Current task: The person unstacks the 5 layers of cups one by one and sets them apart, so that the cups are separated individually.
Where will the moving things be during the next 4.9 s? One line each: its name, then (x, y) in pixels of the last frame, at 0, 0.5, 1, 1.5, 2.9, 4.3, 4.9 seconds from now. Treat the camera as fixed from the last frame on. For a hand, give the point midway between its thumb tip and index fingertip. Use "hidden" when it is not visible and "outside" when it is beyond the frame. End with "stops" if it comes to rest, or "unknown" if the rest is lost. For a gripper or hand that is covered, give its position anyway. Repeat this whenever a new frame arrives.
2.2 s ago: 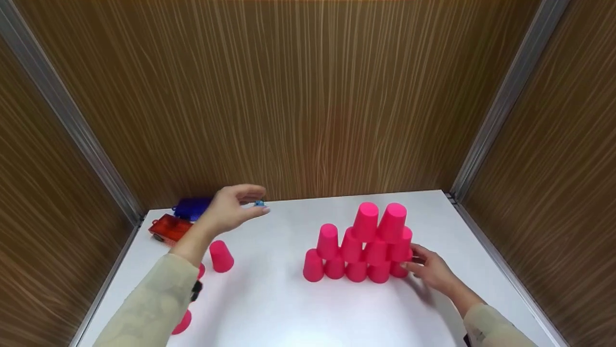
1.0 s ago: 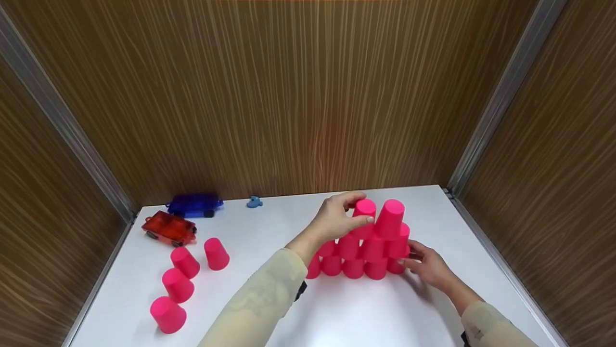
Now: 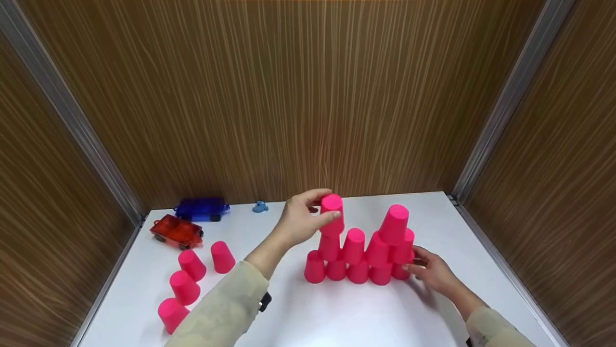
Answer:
pink plastic cup: (332, 214) (299, 217) (269, 227) (236, 245) (217, 277) stops
left hand: (340, 200) (306, 202) (275, 212) (240, 228) (219, 260) (220, 263) (218, 243)

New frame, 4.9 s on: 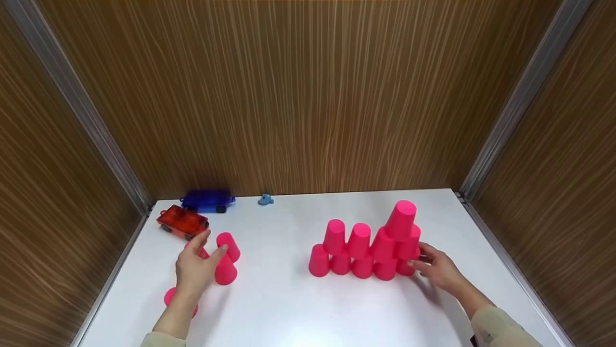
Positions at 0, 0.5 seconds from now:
left hand: (223, 234) (286, 202)

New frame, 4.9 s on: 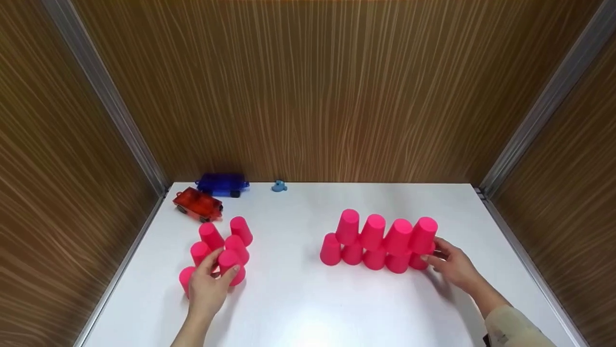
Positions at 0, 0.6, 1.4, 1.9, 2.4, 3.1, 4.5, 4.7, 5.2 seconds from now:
pink plastic cup: (347, 227) (347, 227) (347, 227) (347, 227) (347, 227) (347, 227) (346, 223) (332, 220) (287, 213)
left hand: (235, 253) (235, 260) (233, 261) (232, 260) (230, 250) (277, 213) (356, 212) (343, 208) (298, 202)

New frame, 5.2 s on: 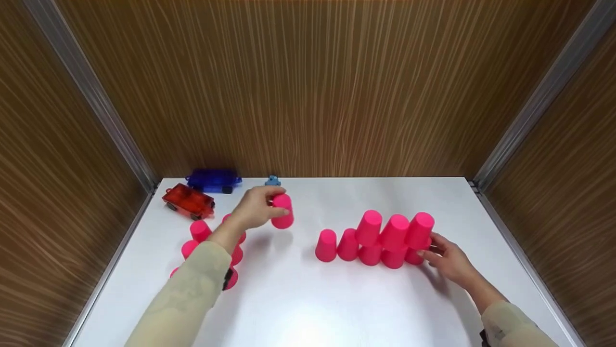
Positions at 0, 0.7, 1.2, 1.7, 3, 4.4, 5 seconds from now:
pink plastic cup: (282, 211) (257, 219) (257, 225) (259, 226) stops
pink plastic cup: (369, 227) (369, 227) (369, 227) (369, 227) (369, 227) (320, 228) (269, 240)
left hand: (293, 198) (267, 208) (268, 212) (270, 214) (347, 199) (327, 212) (272, 225)

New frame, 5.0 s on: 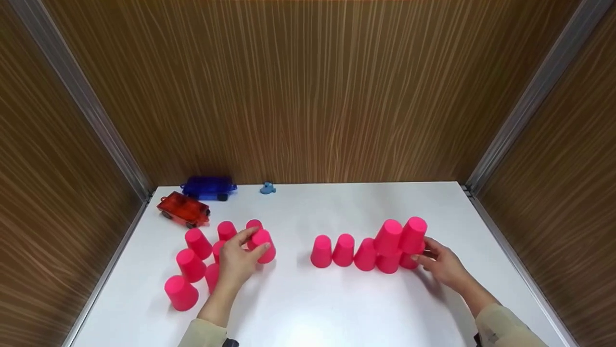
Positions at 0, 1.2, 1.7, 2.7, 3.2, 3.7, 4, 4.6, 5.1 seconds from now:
pink plastic cup: (388, 237) (388, 237) (388, 237) (388, 237) (391, 237) (385, 237) (357, 231) (299, 230) (273, 257)
left hand: (267, 231) (263, 239) (270, 228) (400, 221) (402, 224) (396, 224) (366, 217) (304, 217) (277, 244)

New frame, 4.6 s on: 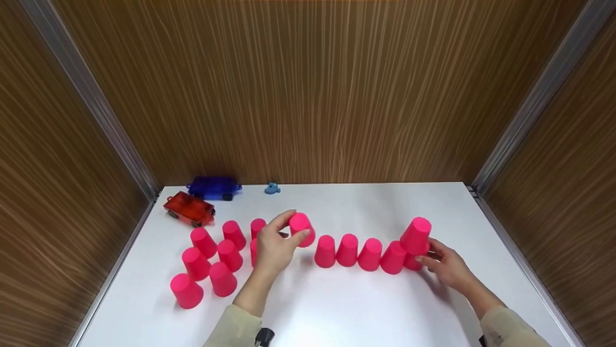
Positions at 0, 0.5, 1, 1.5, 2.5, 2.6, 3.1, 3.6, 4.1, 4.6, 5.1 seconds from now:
pink plastic cup: (302, 229) (276, 256) (258, 280) (256, 280) (264, 274) stops
pink plastic cup: (416, 236) (416, 236) (416, 236) (416, 236) (416, 236) (416, 236) (416, 236) (416, 236) (419, 235) (383, 222) (329, 212)
left hand: (307, 217) (280, 243) (264, 266) (263, 267) (277, 241) (294, 233) (397, 205) (431, 216) (432, 220) (396, 207) (339, 197)

